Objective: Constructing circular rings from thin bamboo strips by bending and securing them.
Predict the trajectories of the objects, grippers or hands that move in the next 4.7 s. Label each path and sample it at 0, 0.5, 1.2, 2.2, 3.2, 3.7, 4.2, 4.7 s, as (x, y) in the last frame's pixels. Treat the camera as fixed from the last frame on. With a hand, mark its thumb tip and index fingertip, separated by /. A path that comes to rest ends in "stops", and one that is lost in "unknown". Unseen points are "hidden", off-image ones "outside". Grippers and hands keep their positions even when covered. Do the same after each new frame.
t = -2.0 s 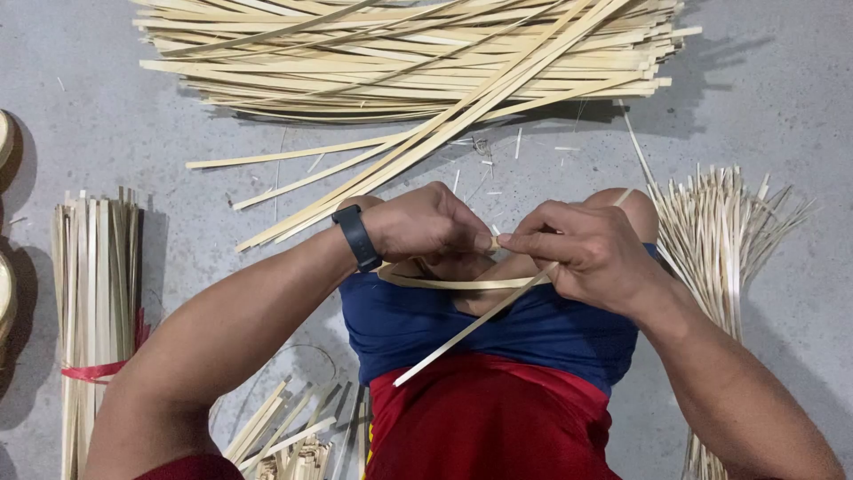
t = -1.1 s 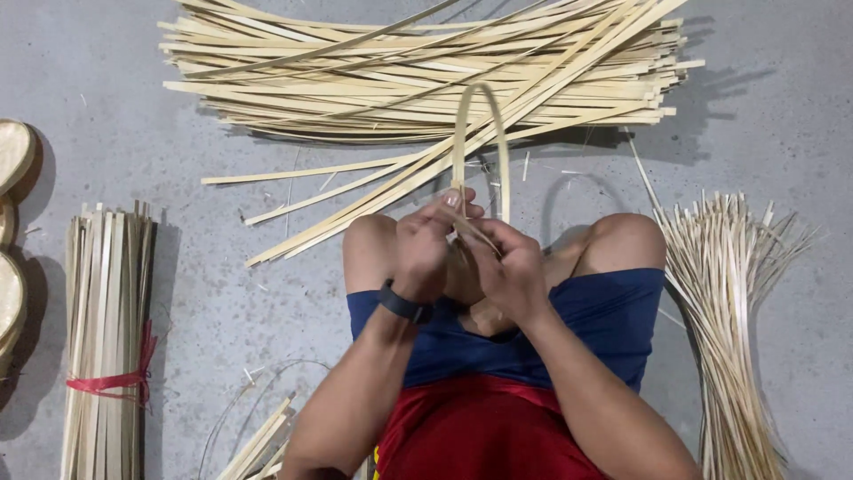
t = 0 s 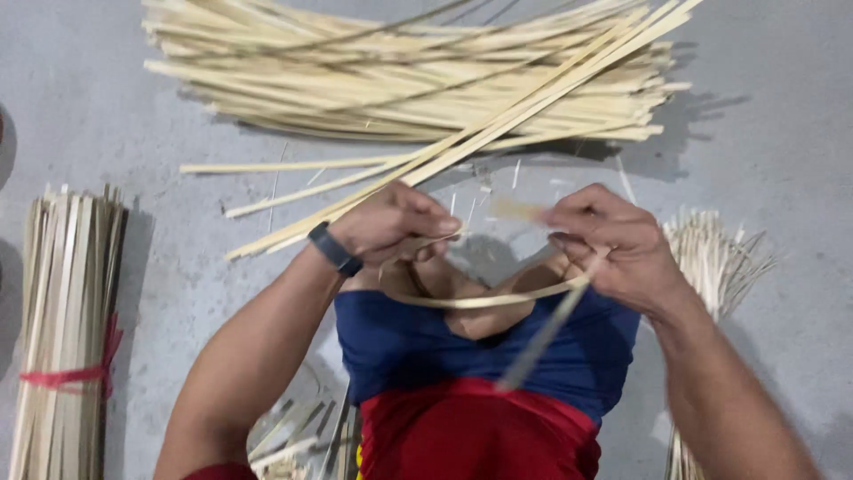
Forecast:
flat bamboo strip for a ring: (473, 303) (465, 298) (471, 289) (500, 152) (525, 181) (527, 203) (525, 177) (572, 219)
thin bamboo binding strip: (557, 317) (515, 317) (520, 337) (514, 230) (487, 238) (473, 217) (497, 247) (442, 169)
left hand: (451, 223)/(451, 236) (508, 232)/(497, 252) (511, 258)/(495, 278) (447, 213)/(464, 219) (466, 233)/(477, 239) (475, 240)/(483, 238) (463, 217)/(473, 228) (487, 262)/(498, 259)
right hand: (558, 231)/(558, 208) (566, 254)/(503, 245) (556, 260)/(530, 260) (575, 237)/(574, 273) (496, 248)/(487, 233) (516, 235)/(525, 212) (530, 267)/(519, 266) (446, 184)/(440, 199)

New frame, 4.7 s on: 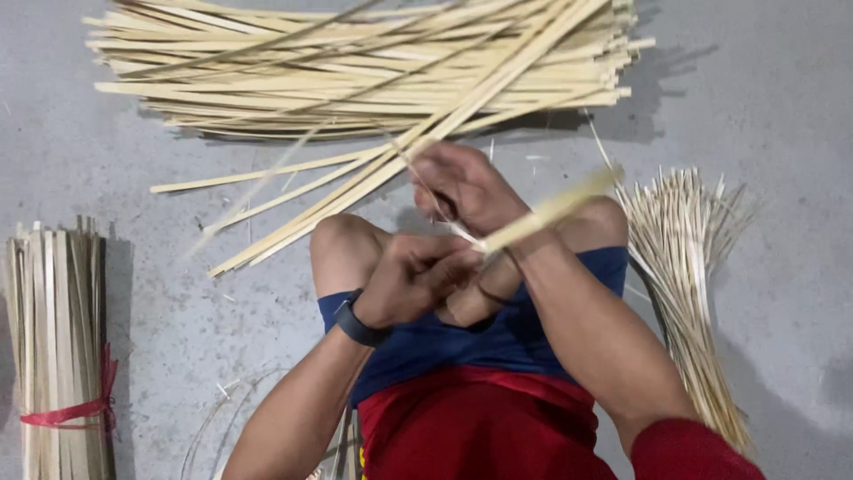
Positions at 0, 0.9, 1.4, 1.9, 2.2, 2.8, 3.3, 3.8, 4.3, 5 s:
flat bamboo strip for a ring: (549, 211) (591, 244) (524, 157) (560, 178) (496, 139) (443, 129) (424, 299) (443, 284) (519, 373) (519, 217)
thin bamboo binding strip: (416, 173) (477, 255) (462, 268) (454, 221) (448, 228) (386, 232) (410, 235) (396, 206) (353, 185) (455, 274)
left hand: (469, 261)/(481, 257) (486, 286)/(499, 289) (455, 218)/(463, 223) (470, 251)/(477, 245) (437, 227)/(439, 201) (388, 249)/(380, 227) (401, 231)/(405, 225) (423, 217)/(407, 248) (365, 179)/(363, 184) (443, 219)/(453, 207)
right hand: (421, 188)/(417, 203) (423, 200)/(413, 214) (475, 272)/(465, 263) (466, 203)/(453, 203) (448, 243)/(447, 233) (377, 238)/(358, 237) (421, 247)/(419, 242) (438, 226)/(440, 218) (581, 175)/(562, 177) (453, 310)/(475, 337)

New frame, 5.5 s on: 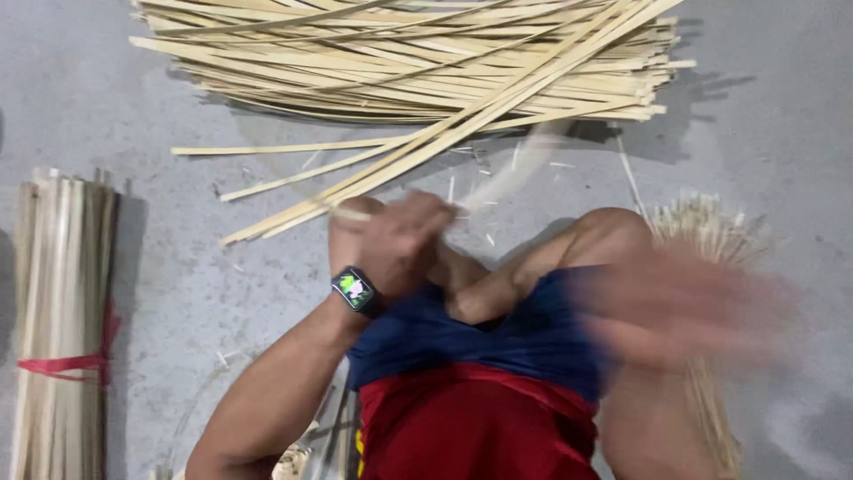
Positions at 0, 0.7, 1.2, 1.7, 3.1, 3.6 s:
flat bamboo strip for a ring: (513, 173) (503, 393) (513, 393) (522, 410) (474, 309) (493, 298)
thin bamboo binding strip: (524, 273) (583, 273) hidden hidden hidden hidden
left hand: (434, 229)/(451, 211) (399, 195)/(410, 222) (425, 192)/(416, 230) (447, 169)/(476, 238) (346, 179)/(360, 209) (324, 200)/(340, 199)
right hand: (529, 329)/(531, 339) (641, 171)/(586, 207) (592, 194)/(584, 215) (450, 254)/(481, 220) (611, 171)/(575, 187) (552, 140)/(542, 156)

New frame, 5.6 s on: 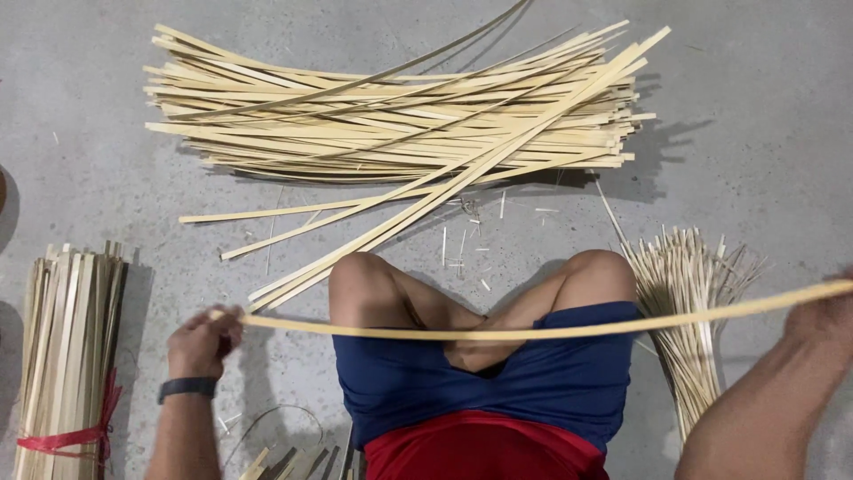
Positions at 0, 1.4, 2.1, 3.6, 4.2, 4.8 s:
flat bamboo strip for a ring: (540, 332) (467, 363) (534, 213) (508, 209) (544, 228) (596, 277)
thin bamboo binding strip: hidden (519, 333) (516, 272) (484, 282) (437, 268) (485, 288)
left hand: (235, 324)/(237, 313) (486, 305)/(478, 320) (449, 264)/(461, 274) (450, 258)/(460, 264) (457, 288)/(464, 281) (491, 321)/(501, 331)
right hand: outside/(841, 279) (526, 313)/(506, 293) (558, 275)/(550, 272) (527, 311)/(522, 317) (481, 296)/(475, 280) (446, 248)/(439, 251)

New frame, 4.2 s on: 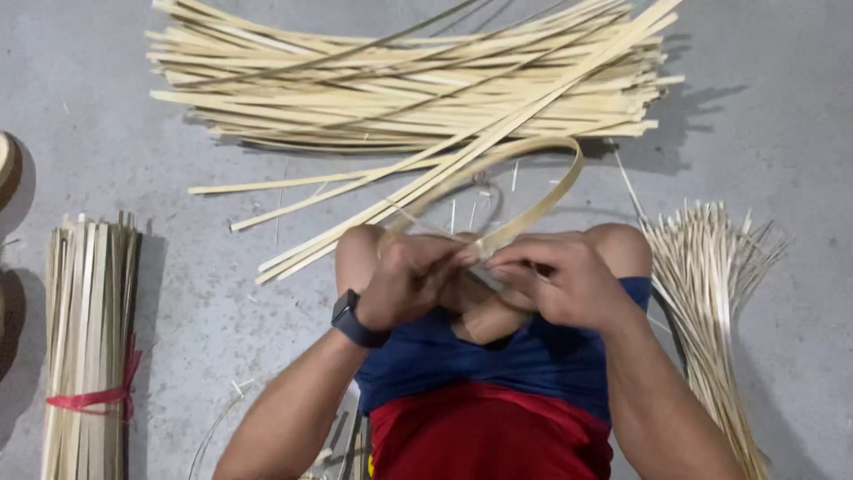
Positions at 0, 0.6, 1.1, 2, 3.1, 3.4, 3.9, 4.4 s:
flat bamboo strip for a ring: (560, 189) (598, 240) (563, 157) (477, 144) (572, 213) (530, 263) (521, 297) (547, 286)
thin bamboo binding strip: (446, 236) (497, 256) (491, 232) (446, 232) (446, 227) (460, 237) (482, 242) (483, 243)
left hand: (467, 256)/(475, 249) (503, 290)/(513, 300) (470, 257)/(479, 233) (433, 237)/(436, 213) (444, 223)/(449, 219) (458, 236)/(467, 233) (473, 240)/(466, 250) (466, 224)/(455, 244)
right hand: (492, 264)/(486, 248) (455, 215)/(448, 218) (491, 270)/(479, 262) (453, 250)/(447, 251) (463, 241)/(448, 227) (470, 246)/(465, 236) (487, 247)/(490, 239) (505, 244)/(506, 240)

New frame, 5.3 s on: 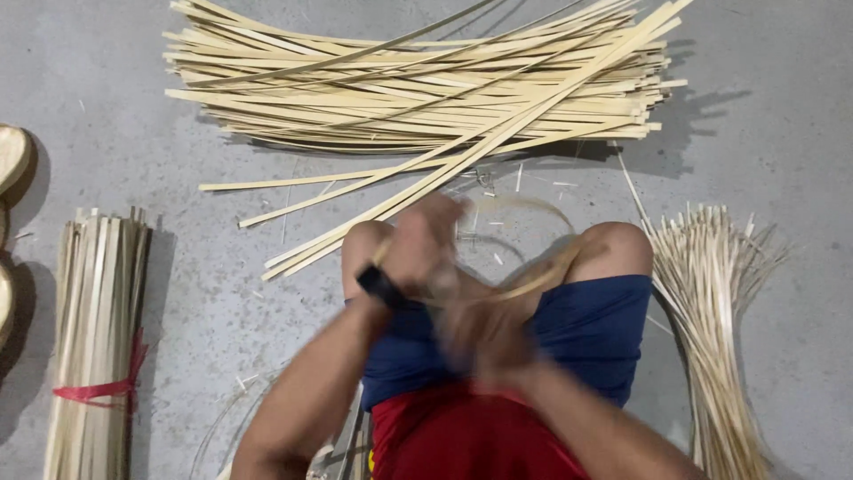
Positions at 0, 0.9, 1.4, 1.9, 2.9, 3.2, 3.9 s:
flat bamboo strip for a ring: (520, 288) (471, 348) (166, 284) (176, 272) (317, 308) (383, 318) (496, 463)
thin bamboo binding strip: (456, 247) (474, 197) (475, 240) (487, 249) (495, 260) (498, 263) hidden
left hand: (458, 225)/(466, 207) (435, 211)/(454, 192) (459, 229)/(467, 233) (473, 215)/(495, 243) (494, 215)/(495, 247) (504, 221)/(507, 241) (445, 190)/(443, 195)
right hand: (470, 291)/(476, 314) (516, 220)/(518, 216) (486, 249)/(479, 230) (494, 249)/(494, 249) (508, 261)/(505, 259) (510, 262)/(508, 259) (659, 222)/(642, 229)

